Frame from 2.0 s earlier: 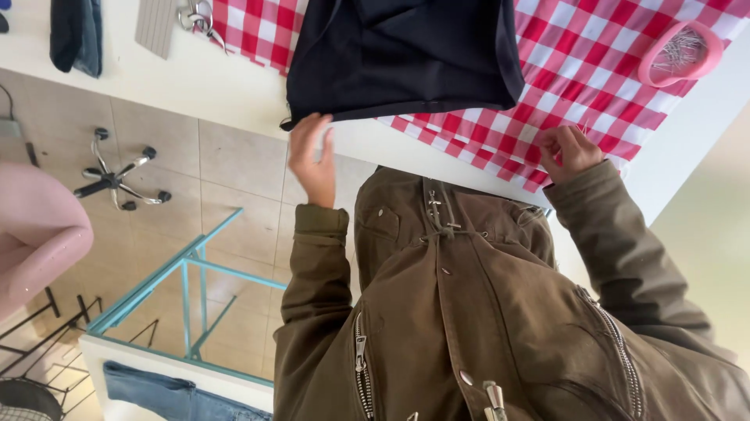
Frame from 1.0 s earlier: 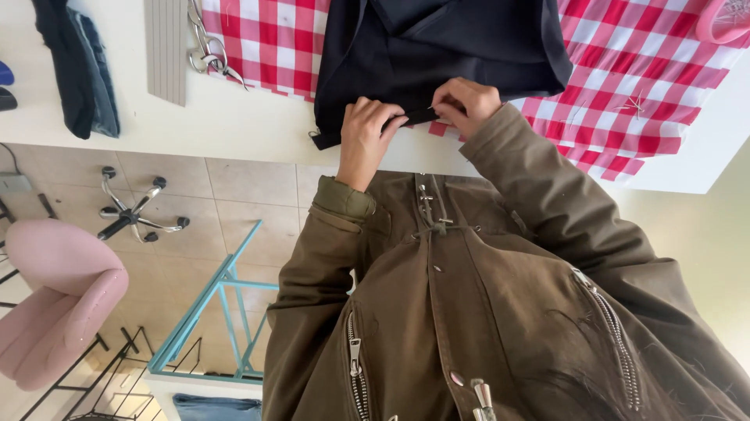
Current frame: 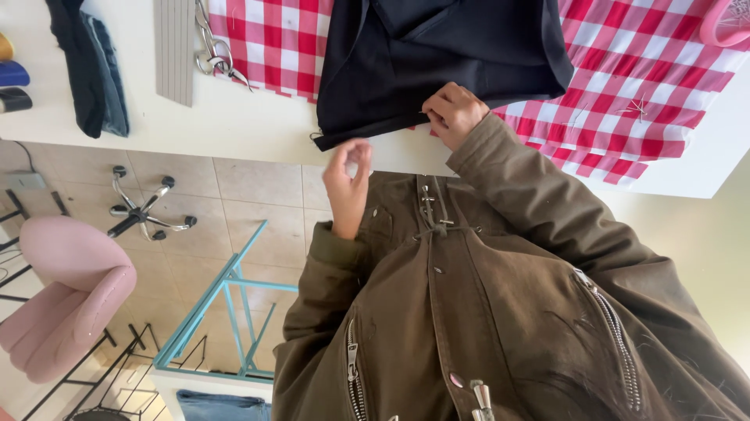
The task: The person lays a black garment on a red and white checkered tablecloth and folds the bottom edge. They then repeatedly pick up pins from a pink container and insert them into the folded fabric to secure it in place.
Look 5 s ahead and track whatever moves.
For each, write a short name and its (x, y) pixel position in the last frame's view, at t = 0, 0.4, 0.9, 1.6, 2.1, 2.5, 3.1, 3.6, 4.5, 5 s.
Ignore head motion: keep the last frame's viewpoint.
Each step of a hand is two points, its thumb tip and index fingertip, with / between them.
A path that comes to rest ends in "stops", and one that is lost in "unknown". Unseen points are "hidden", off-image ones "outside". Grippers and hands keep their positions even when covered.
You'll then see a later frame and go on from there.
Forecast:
black garment: (436, 56) (433, 56) (431, 57) (429, 58) (432, 55) (428, 53) (431, 52) (434, 50) (431, 50) (415, 58)
left hand: (366, 146)/(360, 139) (366, 136)/(365, 133) (387, 127)/(389, 122) (391, 124)/(393, 118) (394, 121)/(393, 117) (401, 120)/(402, 120) (406, 121)/(406, 127) (410, 118)/(407, 129) (326, 144)/(306, 129) (307, 166)/(282, 157)
right hand: (432, 112)/(428, 109) (428, 113)/(423, 109) (421, 118)/(417, 113) (423, 119)/(418, 113) (422, 116)/(419, 113) (423, 119)/(423, 112) (426, 117)/(428, 113) (428, 119)/(430, 113) (583, 113)/(583, 108) (581, 132)/(570, 115)

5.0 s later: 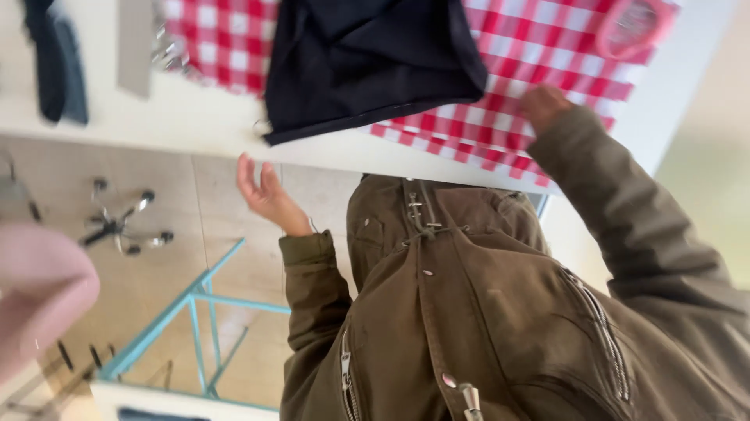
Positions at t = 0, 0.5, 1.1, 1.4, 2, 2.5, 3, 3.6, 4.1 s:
black garment: (370, 61) (387, 74) (415, 76) stops
silver straight pin: hidden (387, 136) (353, 134) (346, 137) stops
left hand: (267, 167)/(243, 158) (309, 152)/(301, 139) (326, 139)/(316, 141) (325, 140)/(313, 144) (325, 139)/(309, 143) (325, 142)/(283, 117) (325, 140)/(311, 140) (335, 138)/(315, 138) (333, 138)/(316, 131)
right hand: (536, 129)/(524, 112) (392, 140)/(390, 133) (361, 131)/(358, 126) (357, 134)/(353, 130) stops

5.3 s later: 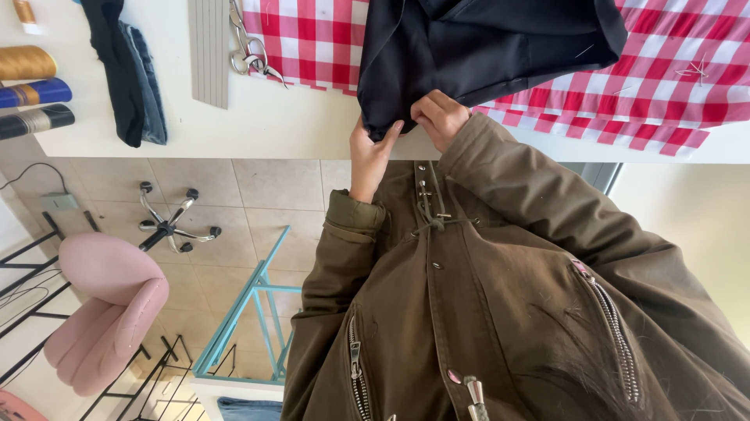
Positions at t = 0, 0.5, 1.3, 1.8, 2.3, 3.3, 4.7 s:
black garment: (478, 49) (478, 50) (446, 48) (432, 47) (451, 47) (475, 45) (480, 48)
left hand: (401, 121)/(390, 106) (406, 120)/(396, 109) (354, 131)/(346, 116) (302, 147)/(298, 133) (336, 147)/(327, 137) (371, 133)/(360, 131) (369, 130)/(357, 136)
right hand: (420, 115)/(417, 112) (420, 119)/(421, 114) (438, 148)/(439, 139) (606, 102)/(600, 101) (605, 94)/(612, 97) (510, 94)/(506, 90) (389, 122)/(387, 116)

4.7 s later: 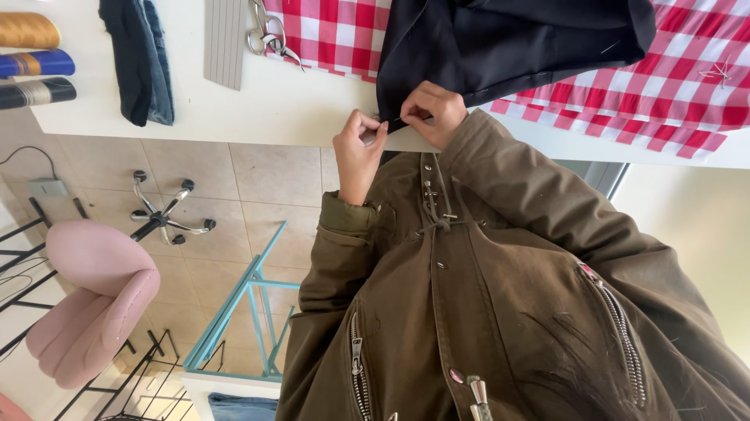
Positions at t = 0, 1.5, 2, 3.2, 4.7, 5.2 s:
black garment: (502, 44) (508, 39) (507, 40) (460, 35) (428, 31) outside
silver straight pin: (396, 119) (401, 118) (401, 120) (368, 119) hidden hidden
left hand: (386, 123)/(373, 129) (392, 124)/(382, 115) (391, 125)/(381, 115) (415, 153)/(405, 122) (453, 103)/(452, 104) (438, 53)/(445, 73)
right hand: (406, 116)/(405, 110) (408, 119)/(404, 113) (409, 121)/(406, 114) (557, 77)/(579, 38) (630, 32)/(636, 33) outside

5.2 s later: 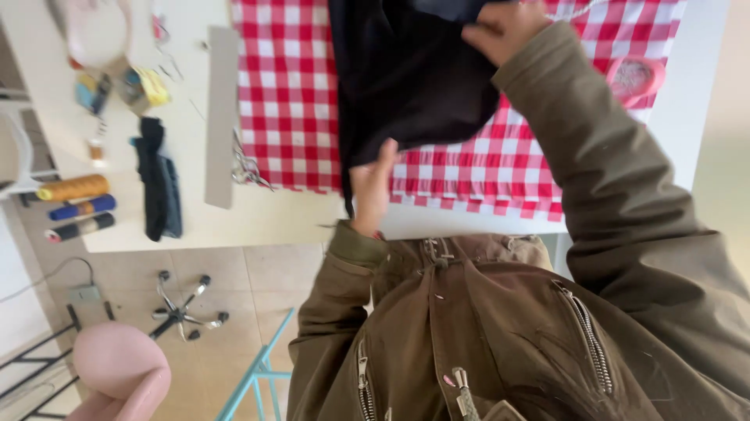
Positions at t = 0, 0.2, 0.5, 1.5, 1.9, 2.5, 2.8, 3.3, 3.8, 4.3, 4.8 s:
black garment: (412, 76) (381, 34) (397, 12) (422, 131) (427, 133) (425, 132) (424, 131) (419, 133) stops
left hand: (390, 147)/(400, 159) (250, 44)/(273, 92) outside (358, 184)/(362, 182) (360, 189)/(351, 180) (369, 203)/(369, 188) (389, 211)/(371, 185) (399, 209)/(375, 183) stops
right hand: (461, 52)/(475, 42) outside unknown

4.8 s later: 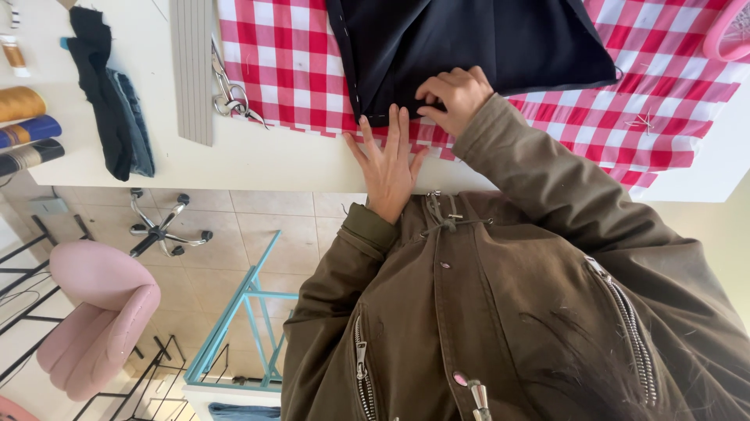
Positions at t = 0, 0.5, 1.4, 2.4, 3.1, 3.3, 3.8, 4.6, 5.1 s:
black garment: (464, 49) (462, 51) (440, 42) (447, 45) (454, 46) (455, 45) (459, 51) (465, 54) (471, 54)
silver straight pin: hidden hidden hidden hidden (425, 107) (424, 108) (426, 113) (430, 115) (410, 125)
left hand: (427, 147)/(402, 107) (428, 147)/(405, 108) (434, 150)/(418, 105) (437, 142)/(417, 102) (434, 142)/(414, 102) (434, 144)/(414, 103) (396, 148)/(391, 127) (399, 122)/(399, 106) (391, 124)/(397, 114)
right hand: (423, 110)/(429, 99) (417, 107)/(428, 102) (449, 116)/(457, 102) (666, 62)/(662, 63) (436, 103)/(434, 100) (438, 105)/(436, 100) (442, 114)/(437, 108) (439, 111)/(438, 106) (421, 128)/(420, 124)

